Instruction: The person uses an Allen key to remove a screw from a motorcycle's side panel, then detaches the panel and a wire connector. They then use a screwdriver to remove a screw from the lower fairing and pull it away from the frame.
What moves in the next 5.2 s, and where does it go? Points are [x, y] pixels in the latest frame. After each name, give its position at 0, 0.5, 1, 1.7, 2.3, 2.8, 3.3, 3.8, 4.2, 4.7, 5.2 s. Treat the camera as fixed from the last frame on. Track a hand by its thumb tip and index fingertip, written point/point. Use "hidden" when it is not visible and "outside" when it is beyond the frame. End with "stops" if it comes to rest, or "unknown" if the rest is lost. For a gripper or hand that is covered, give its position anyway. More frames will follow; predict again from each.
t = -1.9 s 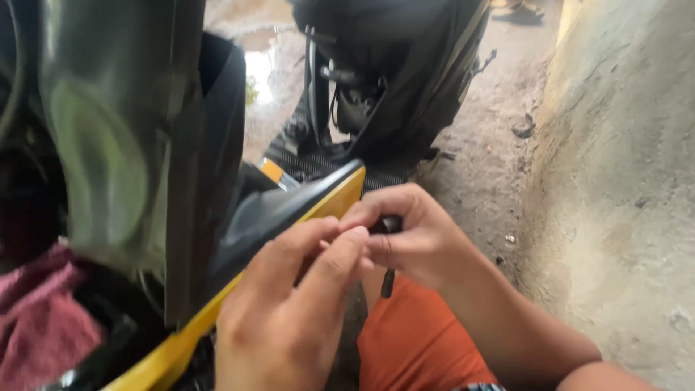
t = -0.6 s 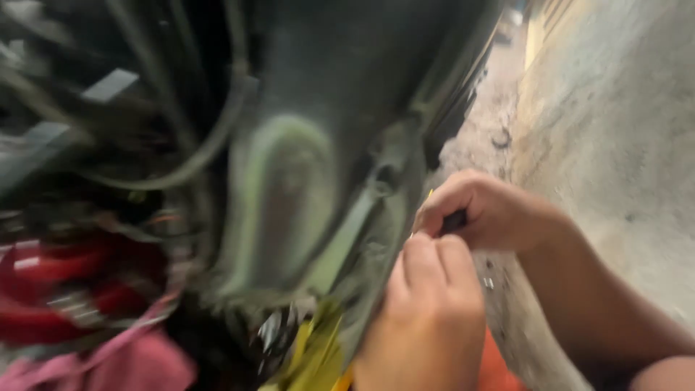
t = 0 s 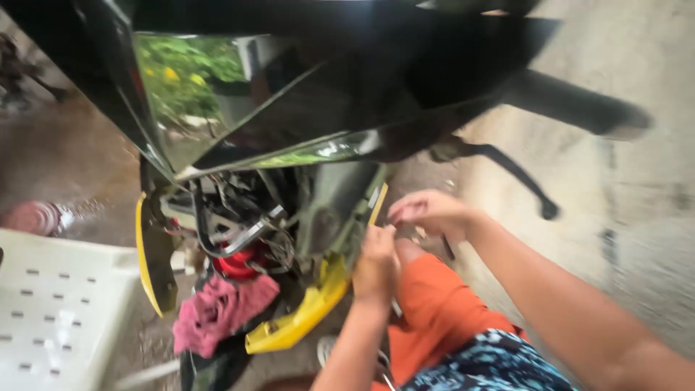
black socket screwdriver: [420, 229] [568, 196] [628, 208] [522, 162] [462, 213] [462, 216] [479, 189] [472, 195] stops
small silver screw: hidden [404, 250] hidden hidden hidden hidden hidden hidden [470, 221] [484, 231] [484, 228]
left hand: [389, 240]/[391, 231] [407, 253]/[402, 244] [434, 263]/[427, 255] [442, 253]/[433, 240] [459, 248]/[449, 244] [476, 232]/[449, 238] [495, 206]/[486, 213] [499, 210]/[491, 214] [474, 224]/[467, 218] [490, 237]/[484, 230] [492, 233]/[483, 227]
right hand: [408, 216]/[396, 214] [616, 108]/[574, 126] [611, 150]/[601, 154] [524, 198]/[502, 196] [478, 230]/[469, 231] [479, 232]/[469, 236] [498, 204]/[485, 203] [490, 205]/[485, 204] [481, 212]/[480, 209] [465, 199]/[460, 208] [443, 172]/[438, 177]

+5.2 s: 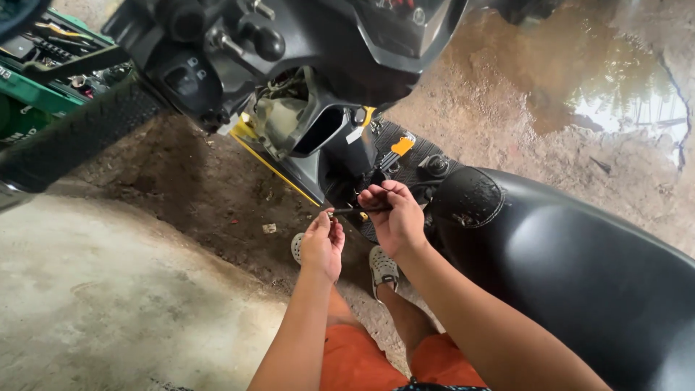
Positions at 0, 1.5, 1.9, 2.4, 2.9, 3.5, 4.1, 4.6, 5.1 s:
black socket screwdriver: [359, 210] [332, 202] [319, 194] [313, 187] [315, 179] [312, 172] [314, 170] [312, 171] hidden
small silver screw: [329, 212] [313, 187] hidden hidden hidden hidden hidden hidden hidden
left hand: [323, 215]/[330, 212] [310, 186]/[316, 182] [296, 173]/[287, 171] [297, 170]/[292, 175] [300, 172]/[291, 175] [302, 169]/[288, 172] stops
right hand: [389, 193]/[387, 185] [343, 210]/[343, 213] [326, 195]/[323, 194] [317, 187]/[316, 187] [320, 184]/[325, 179] [316, 169]/[322, 170] [318, 174]/[322, 171] [313, 173]/[321, 169] [319, 165]/[320, 163]

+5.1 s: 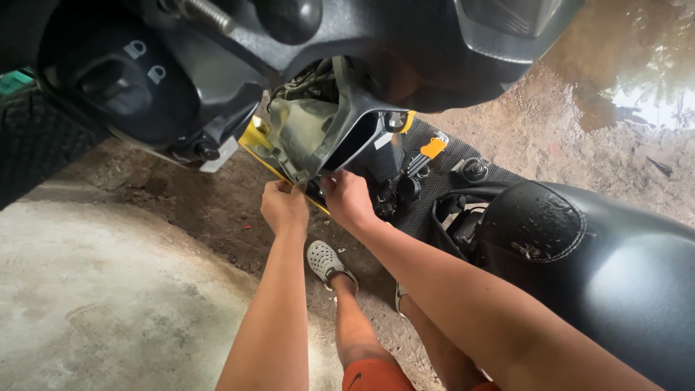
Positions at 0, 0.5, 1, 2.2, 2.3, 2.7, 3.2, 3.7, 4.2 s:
left hand: [303, 179]/[291, 187] [301, 182]/[291, 191] [298, 183]/[290, 188] [297, 185]/[286, 191] [298, 184]/[286, 190] [297, 182]/[284, 186] [297, 187]/[286, 189] [300, 184]/[288, 187] [313, 199]/[302, 200]
right hand: [322, 179]/[323, 176] [321, 185]/[324, 184] [323, 178]/[328, 180] [316, 185]/[314, 186] [317, 180]/[314, 192] [314, 177]/[314, 178] [323, 186]/[323, 188] [322, 182]/[320, 184] [333, 198]/[337, 202]

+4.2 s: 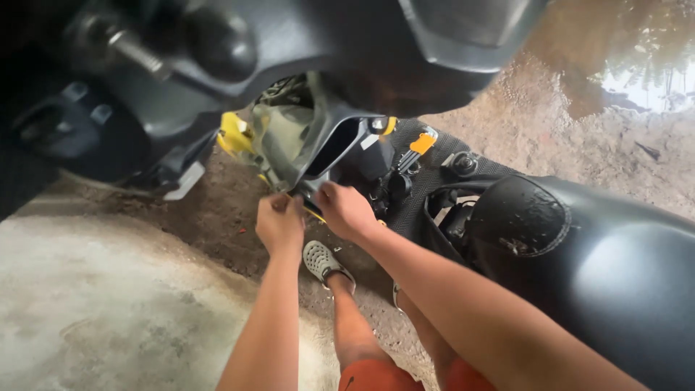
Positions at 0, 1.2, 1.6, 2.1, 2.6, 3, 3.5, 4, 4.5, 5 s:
black socket screwdriver: hidden [404, 198] [390, 162] [382, 151] stops
small silver screw: hidden [382, 194] [376, 149] [366, 141] [360, 146] [360, 146] hidden hidden hidden hidden
left hand: [298, 198]/[288, 201] [377, 194]/[374, 186] [365, 161]/[364, 155] [371, 167]/[364, 158] [367, 151]/[352, 154] stops
right hand: [317, 195]/[322, 199] [410, 202]/[403, 197] [397, 176]/[380, 149] [392, 161]/[373, 141] [381, 163]/[369, 147] [381, 158]/[384, 160] [381, 159]/[381, 158] [382, 159]/[383, 161] [381, 159]/[380, 162] [386, 153]/[385, 154]

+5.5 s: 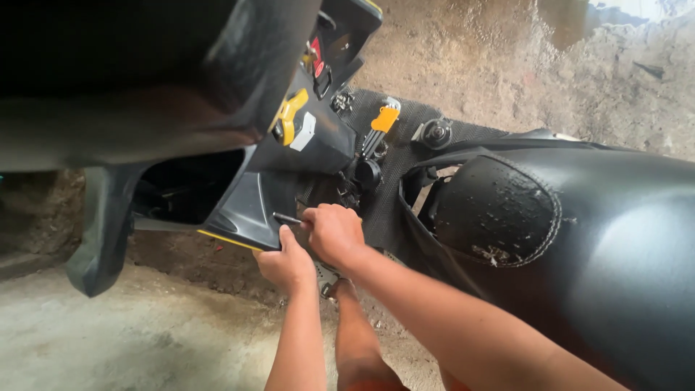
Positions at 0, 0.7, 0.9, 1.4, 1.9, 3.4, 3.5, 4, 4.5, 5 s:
black socket screwdriver: [291, 219] [289, 221] [287, 217] [288, 217] [289, 219] [328, 229] [349, 239] [419, 201] [414, 198] [406, 194]
left hand: [283, 224]/[270, 233] [283, 226]/[265, 233] [282, 226]/[266, 233] [283, 225]/[268, 233] [285, 223]/[269, 232] [283, 225]/[275, 230] [284, 226]/[275, 229] [393, 215]/[383, 205] [364, 225]/[354, 211] [357, 227]/[341, 213]
right hand: [306, 223]/[308, 220] [301, 224]/[305, 225] [298, 226]/[301, 220] [296, 219]/[296, 218] [298, 221]/[299, 227] [330, 235]/[333, 233] [350, 243]/[352, 241] [420, 216]/[418, 197] [414, 207]/[411, 191] [409, 204]/[405, 189]

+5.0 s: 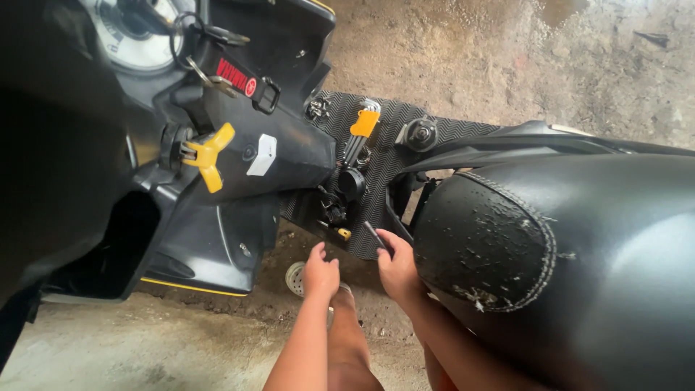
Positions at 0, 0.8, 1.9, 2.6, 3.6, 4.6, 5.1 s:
black socket screwdriver: [378, 238] [377, 237] [382, 217] [388, 202] stops
left hand: [335, 262]/[321, 245] [356, 210]/[334, 179] [347, 179]/[352, 172] [344, 86]/[337, 77] [330, 77]/[323, 76] [333, 74]/[329, 78] [341, 68]/[339, 74]
right hand: [380, 250]/[378, 232] [382, 249]/[379, 232] [383, 228]/[383, 212] [392, 212]/[393, 197] [395, 202]/[393, 187] stops

